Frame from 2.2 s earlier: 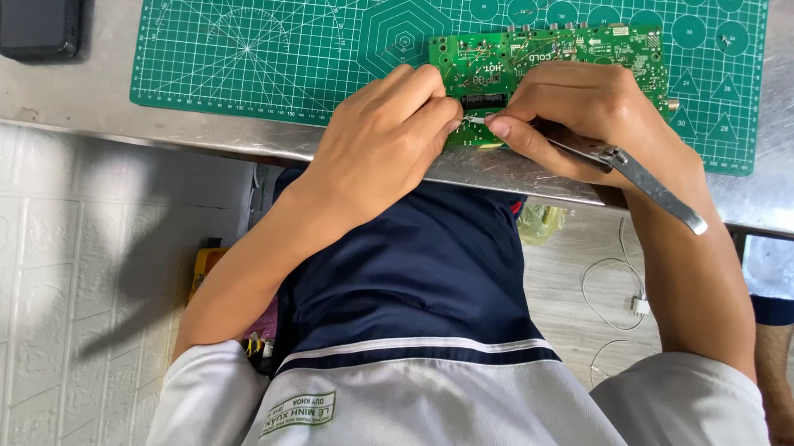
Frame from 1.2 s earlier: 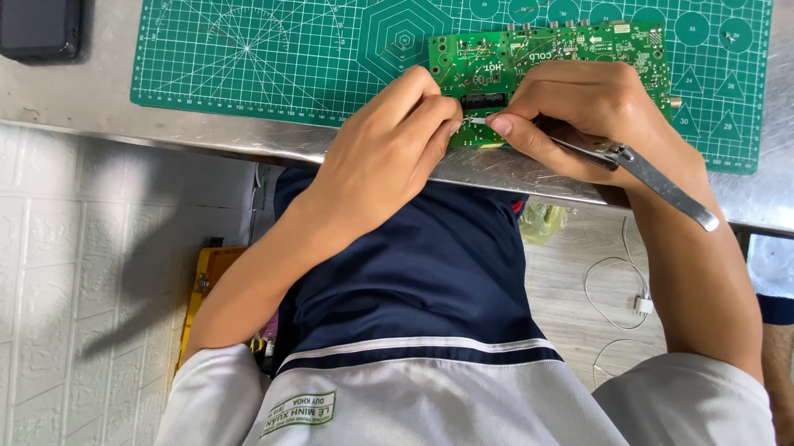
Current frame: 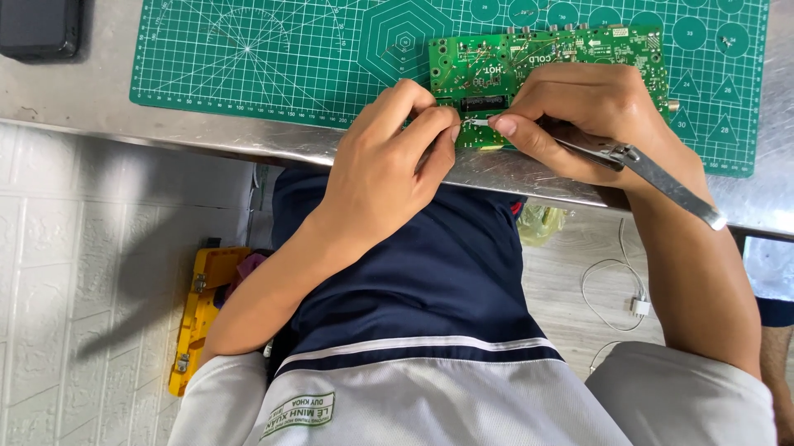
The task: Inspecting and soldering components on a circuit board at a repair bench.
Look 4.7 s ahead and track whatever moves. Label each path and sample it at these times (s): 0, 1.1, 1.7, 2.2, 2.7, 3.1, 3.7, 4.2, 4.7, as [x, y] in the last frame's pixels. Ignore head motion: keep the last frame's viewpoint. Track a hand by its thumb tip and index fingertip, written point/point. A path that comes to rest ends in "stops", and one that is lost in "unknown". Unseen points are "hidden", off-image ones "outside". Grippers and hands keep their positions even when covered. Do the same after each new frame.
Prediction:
green circuit board: [550, 85] [552, 95] [553, 95] [552, 95] [553, 96] [556, 95] [566, 93] [575, 94] [578, 98]
metal nail clipper: [614, 154] [605, 96] [607, 99] [597, 101] [593, 101] [593, 99] [593, 99] [592, 103] [595, 105]
left hand: [444, 120]/[449, 131] [447, 66]/[447, 67] [450, 66]/[448, 72] [451, 68]/[451, 73] [452, 62]/[447, 72] [450, 63]/[446, 75] [455, 69]/[446, 88] [442, 74]/[449, 92] [446, 77]/[451, 94]
right hand: [499, 125]/[516, 133] [496, 58]/[510, 86] [498, 60]/[525, 89] [495, 61]/[521, 90] [493, 66]/[525, 93] [494, 64]/[531, 92] [494, 64]/[523, 90] [497, 67]/[520, 90] [499, 71]/[526, 94]

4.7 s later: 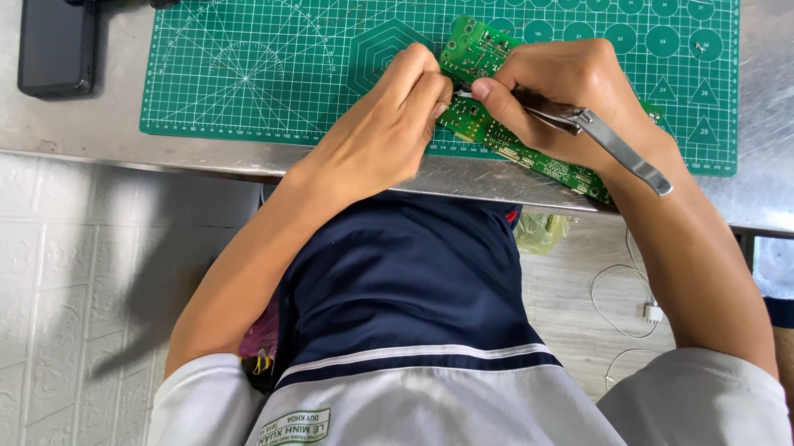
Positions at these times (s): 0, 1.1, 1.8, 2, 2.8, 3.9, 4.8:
green circuit board: [547, 111] [539, 114] [538, 114] [541, 114] [543, 114] [525, 116] [525, 107]
metal nail clipper: [569, 116] [574, 121] [577, 118] [577, 119] [580, 122] outside [656, 149]
left hand: [429, 97]/[433, 113] [429, 102]/[429, 113] [424, 132]/[434, 115] [422, 135]/[439, 115] [414, 120]/[422, 100] [404, 184]/[409, 178] [447, 151]/[443, 141]
right hand: [478, 89]/[505, 109] [477, 99]/[497, 114] [477, 101]/[493, 115] [477, 104]/[494, 114] [481, 106]/[488, 111] outside [543, 122]/[527, 139]

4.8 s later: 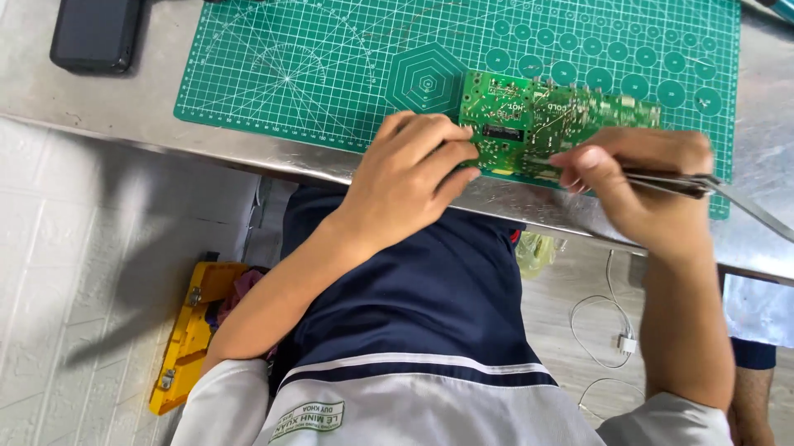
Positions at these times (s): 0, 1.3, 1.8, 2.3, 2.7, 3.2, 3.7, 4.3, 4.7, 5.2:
green circuit board: [560, 134] [558, 117] stops
metal nail clipper: [676, 183] [617, 171] [623, 172] [622, 187] [628, 185] [628, 184] [619, 185] [620, 185] [618, 187] [615, 190]
left hand: [478, 166]/[476, 156] [501, 170]/[483, 173] [497, 175]/[487, 168] [493, 179]/[488, 171] [467, 164]/[488, 165] [482, 182]/[486, 159] [491, 172]/[486, 169] [501, 164]/[492, 160] [497, 162]/[487, 155] [464, 139]/[477, 156]
right hand: [576, 148]/[556, 163] [532, 138]/[523, 185] [532, 142]/[516, 172] [527, 150]/[526, 185] [539, 140]/[522, 174] [543, 135]/[533, 187] [531, 141]/[539, 199] [533, 138]/[541, 197] [530, 142]/[527, 182] [530, 144]/[516, 169]

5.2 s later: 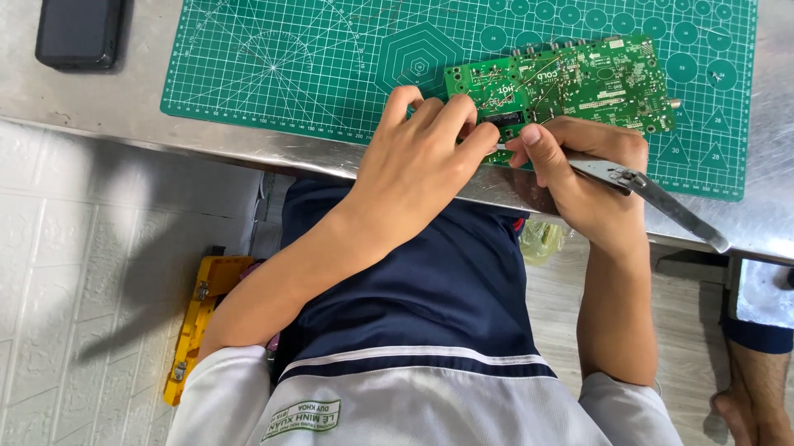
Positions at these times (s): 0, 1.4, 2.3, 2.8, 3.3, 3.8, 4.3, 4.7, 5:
green circuit board: [558, 99] [560, 98] [559, 98] [558, 100] [561, 104] [567, 98] [602, 72] [582, 46] [560, 63]
metal nail clipper: [615, 176] [631, 169] [632, 168] [637, 171] [640, 173] [634, 235] [567, 223] [599, 238] [610, 215]
left hand: [456, 125]/[469, 143] [493, 141]/[483, 142] [479, 161]/[489, 139] [477, 159]/[483, 145] [475, 158]/[480, 137] [485, 140]/[483, 132] [483, 82]/[491, 69] [480, 69]/[490, 69] [455, 45]/[461, 76]
right hand: [524, 129]/[511, 156] [543, 110]/[540, 174] [547, 109]/[529, 156] [554, 108]/[528, 145] [551, 108]/[531, 145] [592, 144]/[565, 158] [521, 141]/[516, 140] [544, 189]/[530, 145] [536, 165]/[517, 139]

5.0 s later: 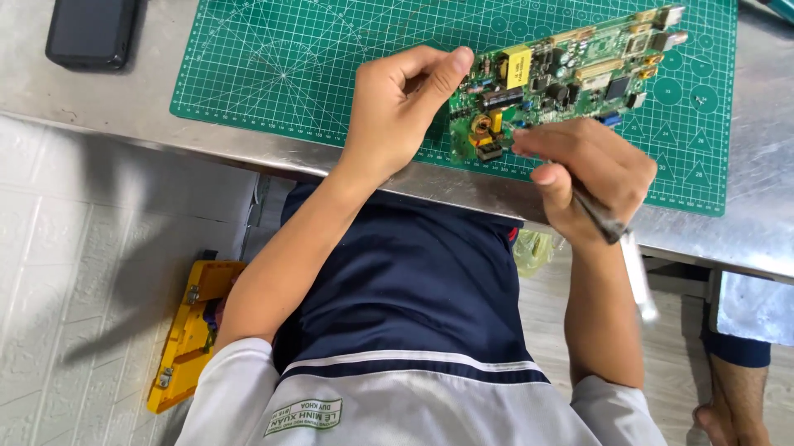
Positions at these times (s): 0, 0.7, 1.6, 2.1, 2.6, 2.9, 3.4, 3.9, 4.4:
green circuit board: [561, 83] [547, 93] [546, 93] [544, 93] [549, 91] [548, 93] [547, 93] [541, 95] [541, 97]
metal nail clipper: [605, 223] [607, 91] [586, 98] [589, 95] [603, 84] [594, 86] [580, 88] [600, 68] [598, 78]
left hand: [465, 63]/[468, 92] [458, 61]/[438, 108] [458, 64]/[456, 96] [457, 65]/[450, 100] [461, 70]/[468, 72] [459, 74]/[456, 39] [458, 74]/[462, 59] [465, 68]/[467, 69] [472, 81]/[468, 67]
right hand: [538, 175]/[518, 152] [515, 56]/[497, 82] [490, 73]/[501, 96] [494, 71]/[487, 88] [515, 53]/[494, 82] [509, 52]/[492, 81] [492, 66]/[484, 80] [521, 33]/[491, 77] [531, 33]/[491, 74]

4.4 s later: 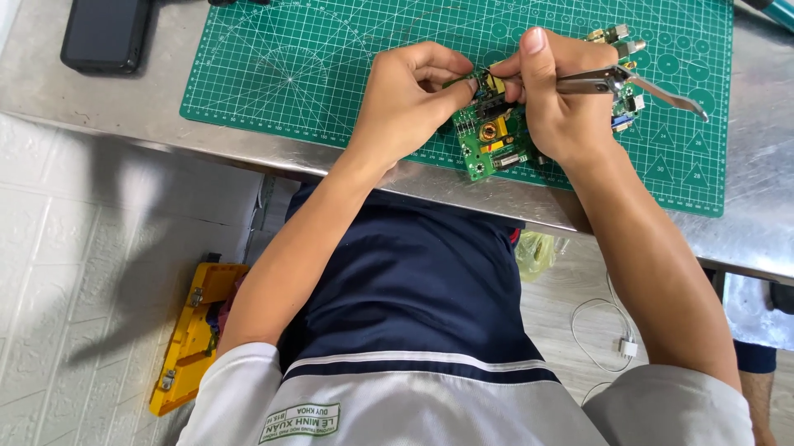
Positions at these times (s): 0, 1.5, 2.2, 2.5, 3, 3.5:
green circuit board: [543, 100] [540, 105] [539, 116] [537, 118] [555, 115] [561, 119]
metal nail clipper: [598, 82] [590, 89] [687, 65] [680, 65] outside [709, 162]
left hand: [476, 85]/[472, 72] [474, 94]/[467, 75] [446, 119]/[463, 107] [452, 145]/[461, 123] [460, 148]/[466, 127] [466, 155]/[474, 122]
right hand: [533, 39]/[494, 78] [525, 47]/[489, 79] [636, 2]/[561, 38] [624, 5]/[556, 38] outside/[677, 4] [671, 109]/[697, 104]

